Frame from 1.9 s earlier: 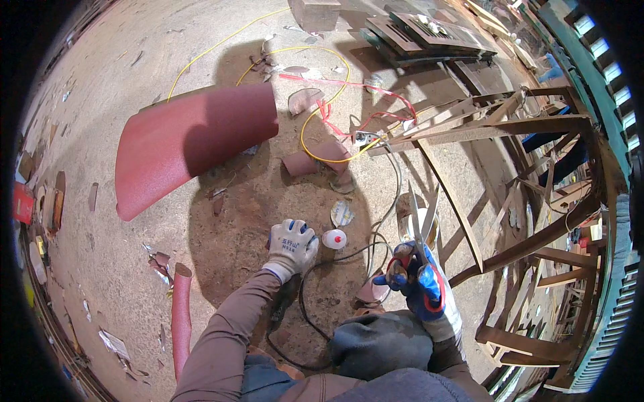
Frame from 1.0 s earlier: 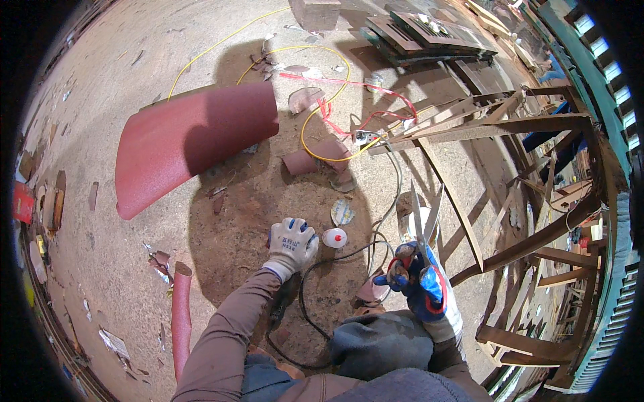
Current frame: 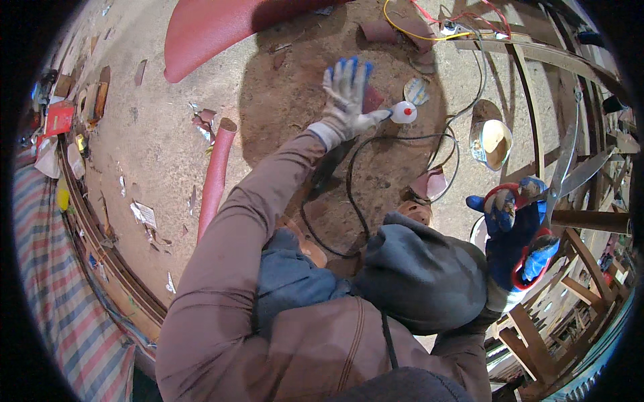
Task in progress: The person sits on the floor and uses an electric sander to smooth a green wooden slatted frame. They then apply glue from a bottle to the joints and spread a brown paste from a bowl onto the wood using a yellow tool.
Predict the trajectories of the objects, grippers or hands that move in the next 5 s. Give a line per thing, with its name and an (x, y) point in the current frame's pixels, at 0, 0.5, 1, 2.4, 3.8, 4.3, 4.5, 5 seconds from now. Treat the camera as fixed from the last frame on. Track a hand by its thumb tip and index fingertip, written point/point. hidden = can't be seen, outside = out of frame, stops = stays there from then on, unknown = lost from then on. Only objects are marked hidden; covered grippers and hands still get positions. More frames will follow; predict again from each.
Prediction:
red-handled scissors: (551, 196) (550, 207) (525, 162) (406, 135) (367, 126) (363, 119) (367, 121) (357, 105)
electric sander with yellow-edged disc: (332, 161) (337, 135) (297, 148) (290, 173) (306, 177) (307, 180) (306, 181) (312, 181)
left hand: (385, 114)/(373, 67) (349, 97)/(347, 77) (246, 102)/(270, 79) (230, 138)/(255, 118) (264, 163)/(287, 138) (277, 187)/(289, 141) (281, 191)/(289, 143) (269, 160)/(284, 124)
right hand: (559, 250)/(522, 178) (537, 258)/(519, 204) (516, 180)/(499, 140) (391, 158)/(408, 111) (356, 149)/(355, 114) (364, 143)/(355, 105) (365, 144)/(358, 110) (372, 129)/(355, 91)

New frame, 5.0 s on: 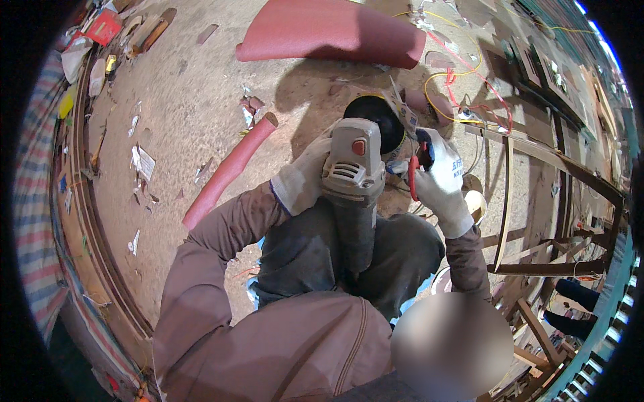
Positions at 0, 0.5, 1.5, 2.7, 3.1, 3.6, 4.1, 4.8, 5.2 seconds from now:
red-handled scissors: (413, 141) (416, 137) (421, 136) (427, 141) (425, 142) (427, 148) (426, 147) (431, 150) (430, 141)
electric sander with yellow-edged disc: (355, 181) (358, 182) (361, 188) (364, 193) (363, 192) (362, 191) (362, 194) (364, 194) (368, 192)
left hand: (348, 150)/(359, 134) (353, 139)/(360, 117) (357, 136)/(364, 111) (378, 124)/(383, 105) (370, 138)/(380, 118) (377, 131)/(383, 112) (376, 130)/(381, 115) (376, 134)/(384, 118) (377, 138)/(383, 131)
right hand: (414, 158)/(416, 132) (419, 153)/(421, 127) (424, 152)/(426, 124) (419, 166)/(437, 141) (432, 161)/(438, 140) (433, 171)/(440, 150) (431, 166)/(437, 131) (436, 175)/(443, 151) (435, 163)/(440, 131)

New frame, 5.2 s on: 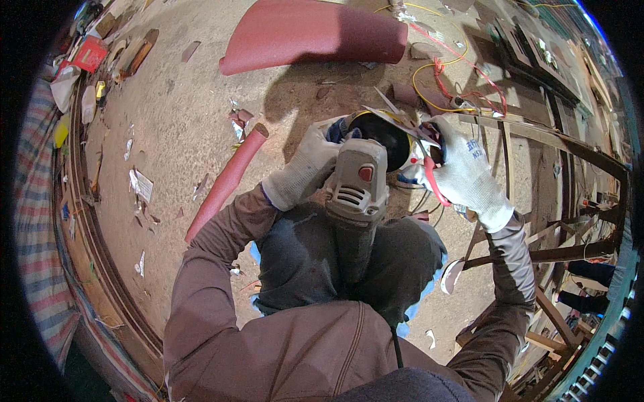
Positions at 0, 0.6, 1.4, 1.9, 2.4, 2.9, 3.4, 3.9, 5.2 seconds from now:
red-handled scissors: (419, 136) (414, 136) (421, 149) (416, 144) (415, 153) (428, 158) (416, 151) (416, 152) (416, 136)
left hand: (361, 138)/(368, 131) (361, 141)/(362, 118) (358, 166)/(371, 140) (361, 149)/(369, 121) (364, 148)/(372, 123) (365, 149)/(372, 120) (364, 144)/(374, 124) (366, 144)/(373, 125) (378, 137)/(383, 129)
right hand: (426, 157)/(429, 124) (423, 161)/(424, 137) (427, 168)/(431, 157) (425, 167)/(423, 140) (413, 175)/(418, 155) (418, 166)/(424, 153) (423, 173)/(423, 157) (420, 173)/(421, 151) (421, 161)/(423, 147)

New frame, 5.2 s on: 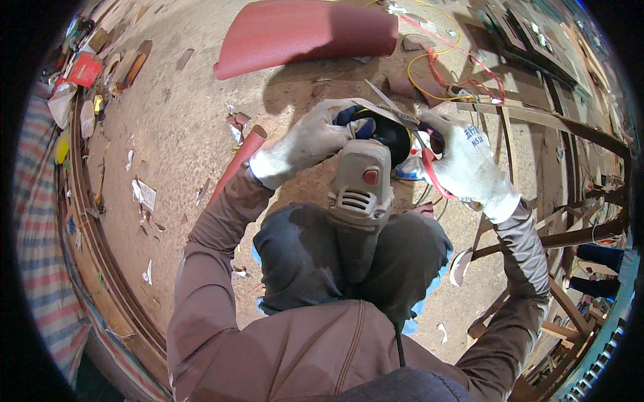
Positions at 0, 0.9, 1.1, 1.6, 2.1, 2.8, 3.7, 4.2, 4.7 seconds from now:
red-handled scissors: (413, 125) (412, 131) (412, 134) (413, 136) hidden hidden hidden (326, 200) (326, 200)
electric sander with yellow-edged disc: (362, 199) (353, 198) (351, 199) (348, 181) (262, 193) (313, 261) hidden hidden hidden
left hand: (372, 127)/(378, 120) (358, 134)/(362, 114) (361, 131)/(365, 113) (352, 118)/(359, 114) (282, 118)/(290, 101) (297, 185)/(326, 188) unknown
right hand: (419, 149)/(420, 135) (421, 154)/(420, 123) (420, 158)/(419, 131) (408, 136)/(421, 112) (328, 186)/(329, 185) (313, 305)/(362, 242) unknown

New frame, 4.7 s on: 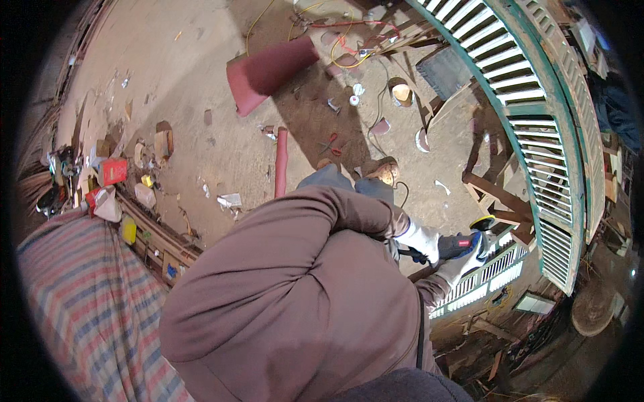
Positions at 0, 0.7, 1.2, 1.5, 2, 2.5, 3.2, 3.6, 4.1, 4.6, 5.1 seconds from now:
electric sander with yellow-edged disc: (461, 244) (474, 219) (522, 155) (525, 44) outside (515, 8) (521, 26) outside outside outside outside
left hand: (432, 265)/(434, 258) (442, 232)/(448, 221) (445, 75)/(449, 49) outside outside stops
right hand: (479, 236)/(484, 238) (498, 219)/(494, 212) (535, 135)/(551, 148) (520, 31)/(545, 49) outside/(521, 1) outside/(526, 9) (514, 11)/(534, 27) outside/(520, 1) outside outside outside

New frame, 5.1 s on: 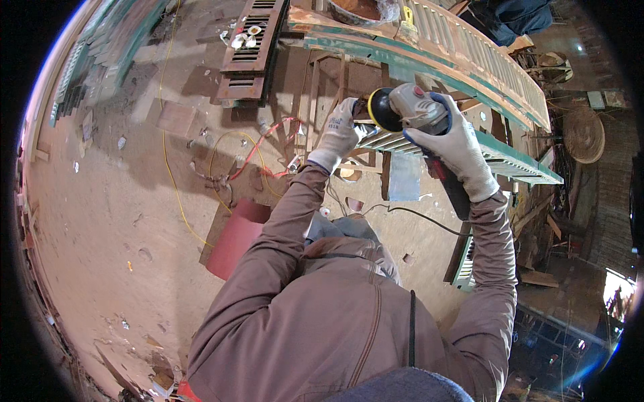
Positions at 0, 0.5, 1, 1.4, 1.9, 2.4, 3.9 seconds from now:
electric sander with yellow-edged disc: (427, 129) (422, 131) (428, 134) (421, 129) (470, 172) (501, 187) (527, 163)
left hand: (369, 125)/(363, 106) (364, 123)/(364, 103) (371, 125)/(365, 105) (367, 125)/(361, 105) (370, 130)/(361, 103) (398, 135)/(408, 93) (355, 118)/(363, 84)
right hand: (408, 133)/(432, 98) (405, 138)/(429, 101) (411, 142)/(431, 106) (405, 137)/(428, 100) (458, 165)/(475, 147) (494, 176)/(505, 167) (524, 166)/(530, 146)

